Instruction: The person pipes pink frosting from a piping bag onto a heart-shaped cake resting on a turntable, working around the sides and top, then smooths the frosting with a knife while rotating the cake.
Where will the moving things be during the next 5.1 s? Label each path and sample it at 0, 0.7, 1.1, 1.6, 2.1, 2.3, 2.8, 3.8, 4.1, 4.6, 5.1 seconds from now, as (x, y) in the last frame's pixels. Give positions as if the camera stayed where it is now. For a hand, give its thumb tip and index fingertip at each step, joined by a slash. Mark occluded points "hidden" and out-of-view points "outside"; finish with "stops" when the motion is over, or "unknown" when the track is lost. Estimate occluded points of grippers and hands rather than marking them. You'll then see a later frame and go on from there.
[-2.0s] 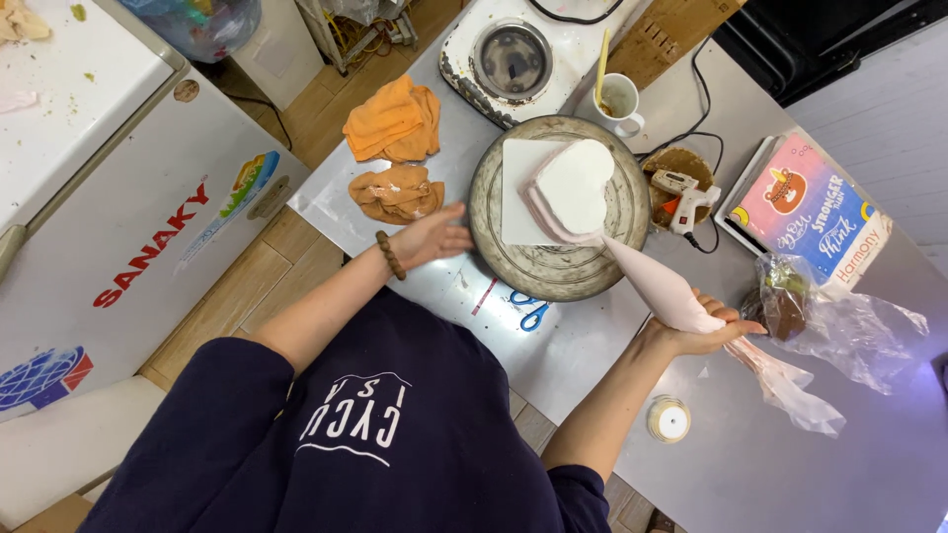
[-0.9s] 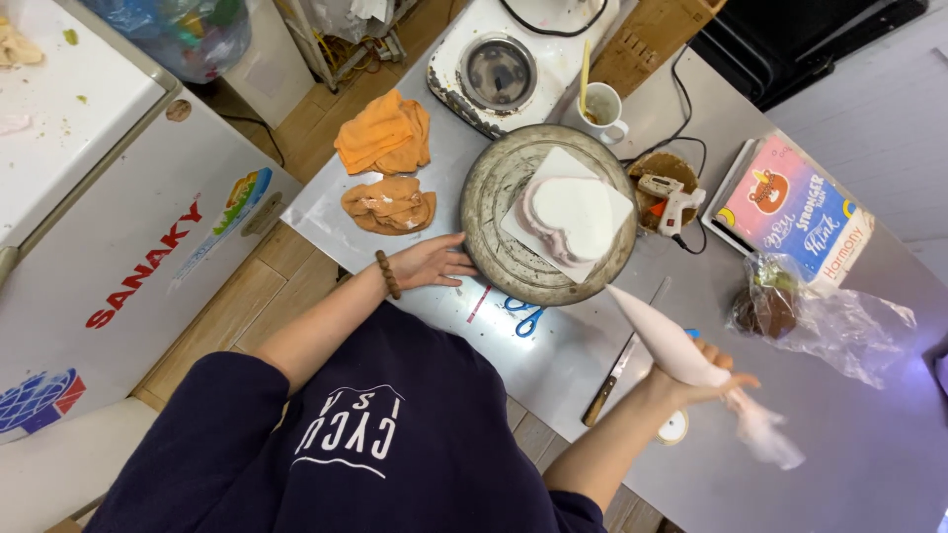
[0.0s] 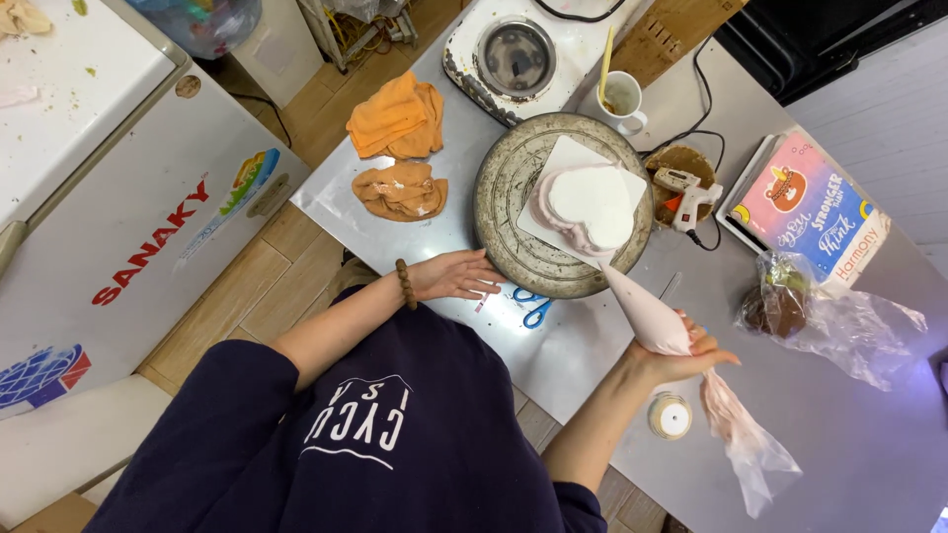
pink frosting piping bag: (661, 329) (656, 328) (660, 322) (663, 306) (711, 333) (673, 316) (650, 282) (676, 273) (677, 265) (688, 288) (697, 288)
heart-shaped cake on white board: (585, 206) (581, 209) (579, 212) (568, 212) (566, 205) (567, 206) (569, 198) (572, 189) (580, 194) (588, 197) (584, 208)
left hand: (481, 249)/(502, 272) (469, 233)/(495, 258) (434, 203)/(458, 210) (435, 211)/(453, 219) (462, 217)/(481, 225) (462, 216)/(475, 220) (479, 235)/(496, 254) (438, 199)/(458, 200) (432, 204)/(452, 206) (449, 217)/(469, 223) (449, 220)/(470, 227)
right hand: (741, 368)/(694, 354) (742, 366)/(692, 353) (751, 356)/(698, 348) (755, 343)/(704, 338) (758, 365)/(767, 335) (742, 334)/(721, 328) (743, 313)/(693, 304) (775, 310)/(721, 303) (773, 301)/(720, 297) (786, 333)/(732, 322) (801, 338)/(746, 325)

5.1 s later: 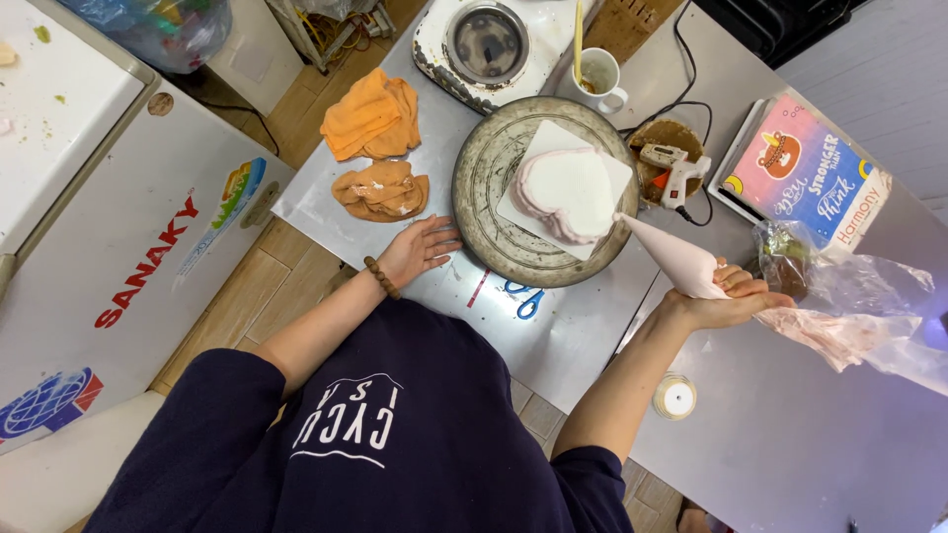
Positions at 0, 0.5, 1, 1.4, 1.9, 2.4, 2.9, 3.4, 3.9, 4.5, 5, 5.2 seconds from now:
pink frosting piping bag: (687, 266) (686, 240) (778, 292) (669, 259) (654, 238) (673, 231) (683, 225) (676, 206) (696, 230) (706, 228) (693, 202) (692, 200)
heart-shaped cake on white board: (567, 192) (565, 197) (554, 194) (549, 187) (550, 180) (552, 171) (556, 173) (566, 174) (569, 177) (568, 189) (563, 197) (564, 196)
left hand: (429, 214)/(453, 219) (430, 220)/(454, 227) (438, 202)/(449, 198) (452, 211)/(466, 205) (443, 208)/(458, 205) (434, 203)/(447, 201) (416, 184)/(434, 180) (416, 203)/(438, 202) (433, 215)/(454, 220) (428, 199)/(448, 208) (407, 193)/(432, 199) (411, 199)/(434, 205)
right hand: (796, 312)/(739, 302) (798, 277)/(739, 272) (826, 323)/(858, 298) (766, 271)/(717, 270) (749, 252)/(696, 250) (777, 250)/(721, 245) (787, 241)/(733, 241) (777, 215)/(726, 217) (802, 249)/(748, 246) (814, 245)/(758, 243) (801, 210)/(745, 215) (799, 205)/(746, 212)

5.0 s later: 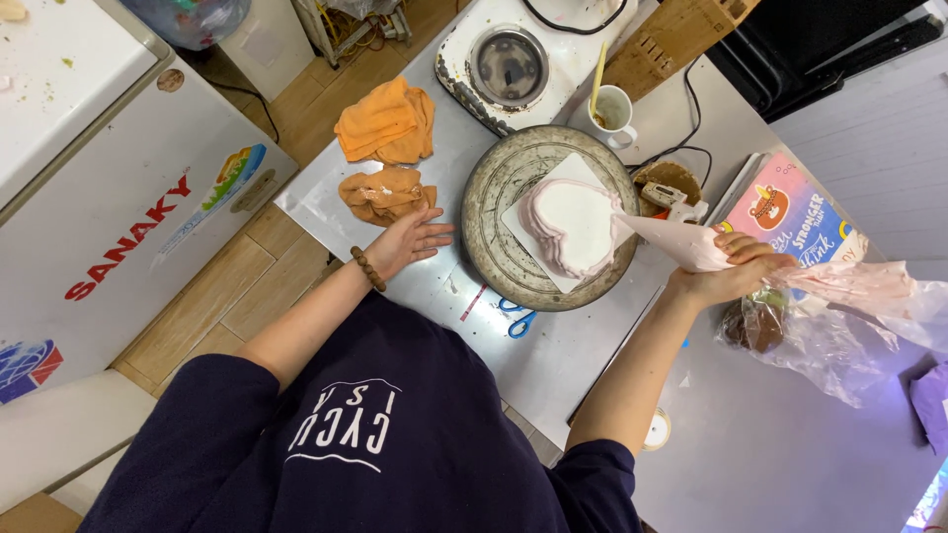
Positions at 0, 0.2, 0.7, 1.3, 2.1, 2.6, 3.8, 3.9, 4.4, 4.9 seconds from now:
pink frosting piping bag: (696, 246) (696, 244) (707, 295) (659, 297) (727, 308) (641, 248) (644, 216) (621, 231) (632, 237) (652, 234)
heart-shaped cake on white board: (572, 225) (572, 224) (570, 221) (569, 220) (580, 219) (577, 210) stops
left hand: (420, 203)/(441, 211) (423, 209)/(442, 217) (444, 218)/(464, 220) (442, 219)/(463, 223) (497, 316)/(497, 288) (464, 245)/(461, 228) (459, 251)/(463, 240) stops
right hand: (798, 267)/(744, 265) (797, 263)/(746, 262) (799, 317)/(755, 306) (750, 335)/(700, 323) (748, 340)/(800, 336) (726, 270)/(676, 261) (731, 230)/(680, 230) (713, 241)/(660, 242) (725, 252)/(670, 254) (748, 251)/(695, 254)

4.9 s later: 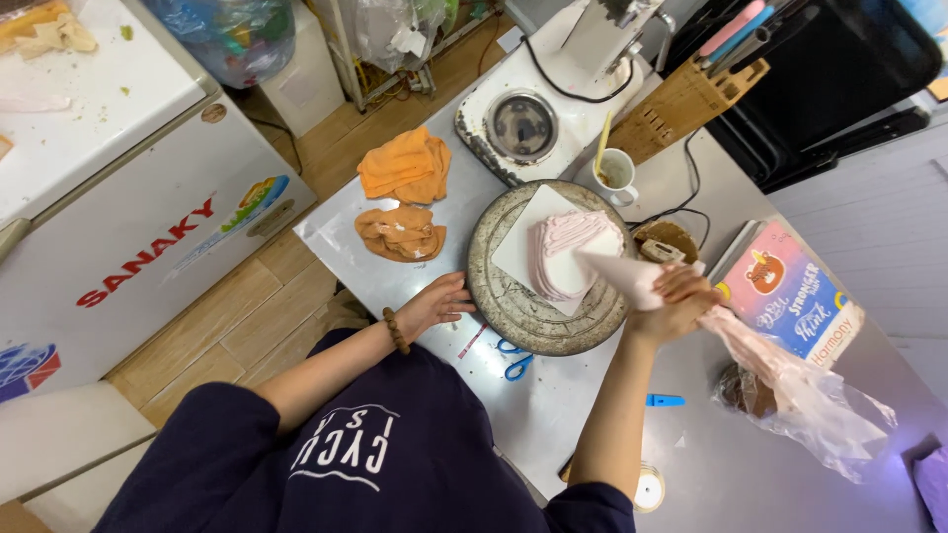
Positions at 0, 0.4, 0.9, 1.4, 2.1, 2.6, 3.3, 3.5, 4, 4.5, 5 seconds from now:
pink frosting piping bag: (640, 283) (677, 267) (662, 282) (631, 310) (645, 313) (645, 323) (667, 297) (663, 304) (668, 313) (680, 301) (645, 306)
left hand: (456, 281)/(466, 274) (460, 278)/(465, 274) (459, 277)/(467, 274) (462, 275)/(467, 277) (460, 276)/(468, 278) (460, 276)/(471, 280) (452, 255)/(460, 252) (449, 255)/(458, 253) (450, 255)/(460, 256) (449, 257)/(460, 255) (479, 285)/(494, 303)
right hand: (727, 306)/(679, 305) (761, 286)/(716, 285) (747, 299)/(699, 301) (710, 330)/(663, 330) (729, 346)/(684, 340) (719, 348)/(676, 344) (748, 327)/(705, 324) (736, 330)/(699, 329) (747, 338)/(708, 336) (759, 315)/(721, 320) (728, 338)/(687, 328)

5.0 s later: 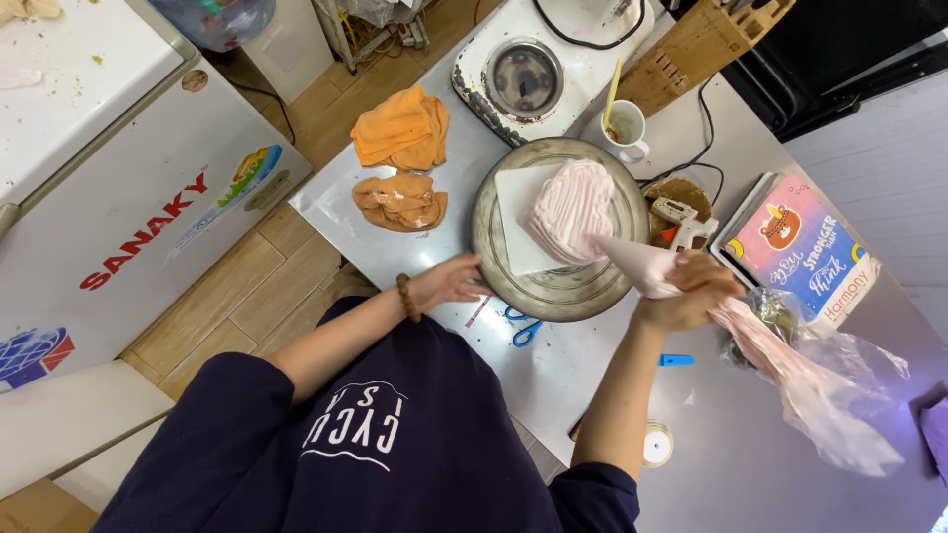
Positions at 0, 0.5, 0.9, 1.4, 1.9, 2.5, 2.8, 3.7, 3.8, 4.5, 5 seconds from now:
pink frosting piping bag: (655, 271) (634, 256) (656, 296) (582, 240) (590, 253) (637, 235) (651, 269) (666, 285) (663, 283) (609, 249) (573, 231)
left hand: (480, 259)/(496, 275) (474, 257)/(492, 275) (469, 251)/(485, 261) (470, 257)/(489, 272) (471, 256)/(487, 265) (461, 256)/(476, 260) (460, 257)/(476, 261) (460, 261)/(477, 265) (461, 262)/(477, 266) (468, 266)/(479, 269) (464, 269)/(474, 273)
right hand: (744, 301)/(700, 292) (710, 270)/(674, 271) (743, 324)/(703, 316) (667, 248)/(632, 248) (672, 256)/(638, 257) (726, 224)/(691, 232) (749, 283)/(708, 277) (755, 303)/(711, 300) (746, 294)/(705, 295) (704, 224)/(670, 235) (653, 176)/(630, 200)

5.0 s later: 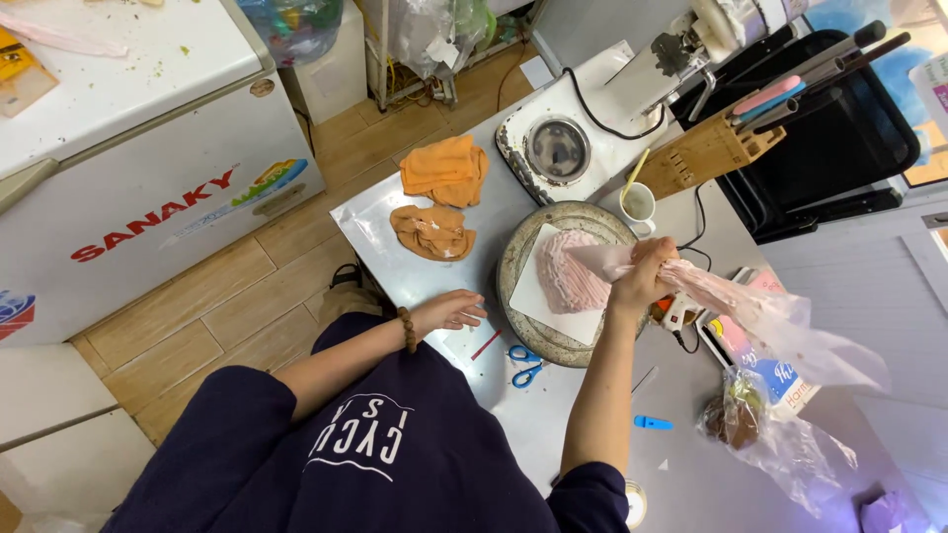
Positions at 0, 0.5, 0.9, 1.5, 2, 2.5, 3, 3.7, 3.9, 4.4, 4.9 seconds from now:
pink frosting piping bag: (618, 264) (693, 409) (548, 366) stops
round metal cake turntable: (572, 284) (572, 284) (572, 284) (572, 284) (572, 284) (572, 284) (570, 268) (570, 254) (573, 260) (577, 255) (577, 253)
heart-shaped cake on white board: (575, 271) (575, 271) (575, 271) (575, 271) (575, 271) (575, 271) (577, 257) (575, 245) (577, 251) stops
long wooden-handled knife: (643, 381) (643, 381) (643, 381) (611, 428) (639, 281) (577, 164) (631, 273) (652, 301) (647, 309) (640, 301) (651, 309)
left hand: (476, 296)/(482, 304) (473, 327)/(471, 310) (462, 314)/(461, 301) (458, 317)/(463, 314) (460, 235)/(482, 248) (444, 223)/(470, 243) (478, 250)/(485, 253) (506, 268)/(513, 286) (493, 267)/(499, 272) (494, 254)/(500, 255) (501, 274)/(499, 265)
right hand: (671, 242)/(645, 260) (760, 397)/(729, 408) (607, 401)/(624, 392) (584, 450)/(604, 441) (609, 398)/(617, 373) (572, 338)/(599, 315) (613, 377)/(624, 359) (627, 364)/(636, 345) (624, 369)/(632, 350) (621, 365)/(630, 346) (621, 387)/(630, 367)

